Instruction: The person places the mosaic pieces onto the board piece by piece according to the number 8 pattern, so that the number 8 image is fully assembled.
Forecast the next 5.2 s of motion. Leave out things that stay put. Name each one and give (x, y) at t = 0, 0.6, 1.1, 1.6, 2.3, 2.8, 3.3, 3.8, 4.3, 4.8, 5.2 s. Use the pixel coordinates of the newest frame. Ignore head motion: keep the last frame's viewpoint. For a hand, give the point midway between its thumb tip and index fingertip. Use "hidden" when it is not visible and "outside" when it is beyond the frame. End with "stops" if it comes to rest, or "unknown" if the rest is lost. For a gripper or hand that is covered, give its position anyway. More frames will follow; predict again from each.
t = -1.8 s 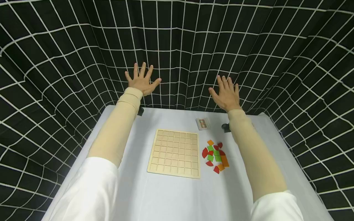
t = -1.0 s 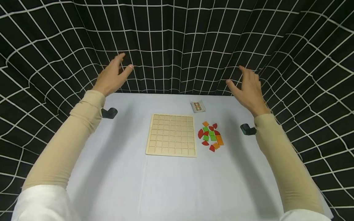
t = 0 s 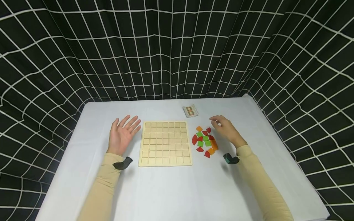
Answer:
red quarter-circle mosaic piece: (209, 130) (209, 130) (208, 129) (208, 126) (189, 105) (181, 103) (177, 104) (175, 107) (172, 113) (171, 119) (171, 121)
left hand: (127, 116) (133, 122) (133, 124) (136, 125) stops
right hand: (214, 120) (212, 127) (211, 130) (210, 126) (193, 104) (184, 102) (181, 103) (179, 106) (176, 113) (175, 117) (174, 120)

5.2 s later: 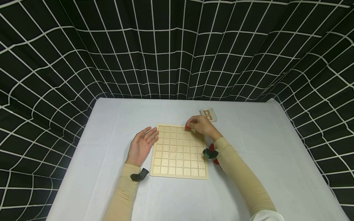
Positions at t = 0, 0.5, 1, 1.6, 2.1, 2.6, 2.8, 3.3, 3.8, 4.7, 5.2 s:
right hand: (191, 125) (190, 127) (190, 128) (189, 128) (190, 127) (197, 118) (205, 115) (221, 116) (223, 124) (219, 136) (220, 136)

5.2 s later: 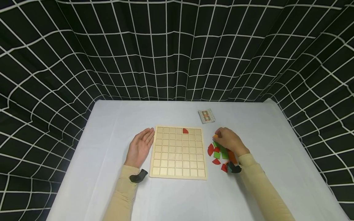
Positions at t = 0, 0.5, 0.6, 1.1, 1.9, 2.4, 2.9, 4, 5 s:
orange square mosaic piece: (215, 136) (214, 134) (213, 133) (207, 124) (192, 114) (183, 112) (180, 117) (179, 128) (179, 130)
right hand: (218, 137) (216, 134) (215, 133) (209, 125) (194, 114) (185, 113) (183, 117) (180, 129) (180, 131)

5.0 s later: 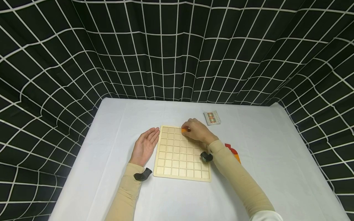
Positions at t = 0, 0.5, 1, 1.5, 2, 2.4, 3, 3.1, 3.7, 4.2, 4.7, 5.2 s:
red quarter-circle mosaic piece: hidden hidden hidden (228, 146) (228, 146) (228, 146) (228, 146) (228, 146) (228, 146) (229, 146) (230, 139) (224, 135)
right hand: (186, 132) (192, 128) (193, 128) (201, 122) (217, 125) (228, 130) (234, 139) (235, 140) (232, 145) (231, 147) (231, 140) (226, 136)

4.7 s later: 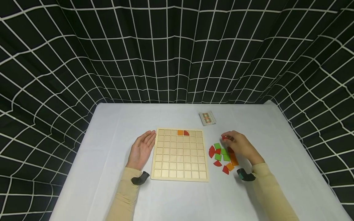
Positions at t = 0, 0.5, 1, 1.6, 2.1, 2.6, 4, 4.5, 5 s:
red quarter-circle mosaic piece: (225, 138) (218, 135) (214, 132) (202, 127) (192, 120) (182, 117) (173, 130) (173, 132) (173, 134)
right hand: (226, 139) (221, 135) (218, 130) (208, 126) (197, 119) (188, 117) (177, 127) (177, 130) (177, 131)

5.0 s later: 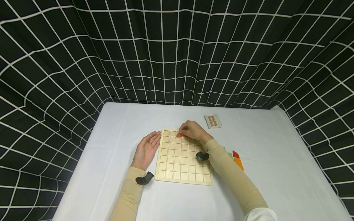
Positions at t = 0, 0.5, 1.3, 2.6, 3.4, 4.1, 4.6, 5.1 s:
right hand: (183, 132) (183, 131) (192, 121) (222, 132) (227, 141) (225, 147) (225, 150) (228, 147)

